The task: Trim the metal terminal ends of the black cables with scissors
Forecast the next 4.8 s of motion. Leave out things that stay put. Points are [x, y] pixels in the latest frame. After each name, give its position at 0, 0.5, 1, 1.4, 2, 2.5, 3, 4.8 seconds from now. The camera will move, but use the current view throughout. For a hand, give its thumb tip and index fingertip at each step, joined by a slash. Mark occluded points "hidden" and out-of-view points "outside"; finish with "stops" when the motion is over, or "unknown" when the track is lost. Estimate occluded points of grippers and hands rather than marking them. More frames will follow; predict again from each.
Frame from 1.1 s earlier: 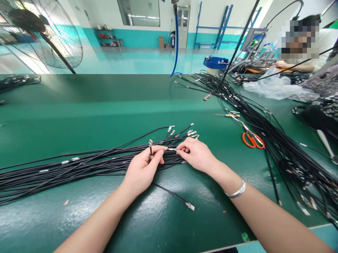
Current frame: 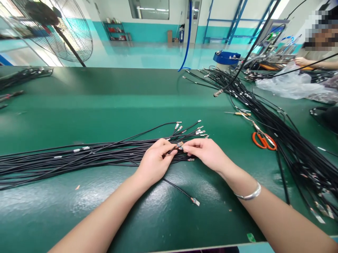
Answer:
single black cable with metal terminal: [178, 147] [180, 146] [180, 149] [181, 153] [196, 131] [213, 123] [210, 129] hidden
left hand: [175, 150]/[181, 150] [175, 150]/[181, 143] [174, 151]/[179, 151] [172, 154]/[179, 153] [174, 148]/[176, 150] [171, 146]/[173, 148] [175, 144]/[174, 147] [171, 156]/[175, 155]
right hand: [183, 148]/[182, 151] [187, 148]/[186, 151] [184, 160]/[178, 141] [177, 160]/[178, 161] [198, 124]/[197, 127] [225, 111]/[221, 115] [218, 117]/[213, 120] unknown

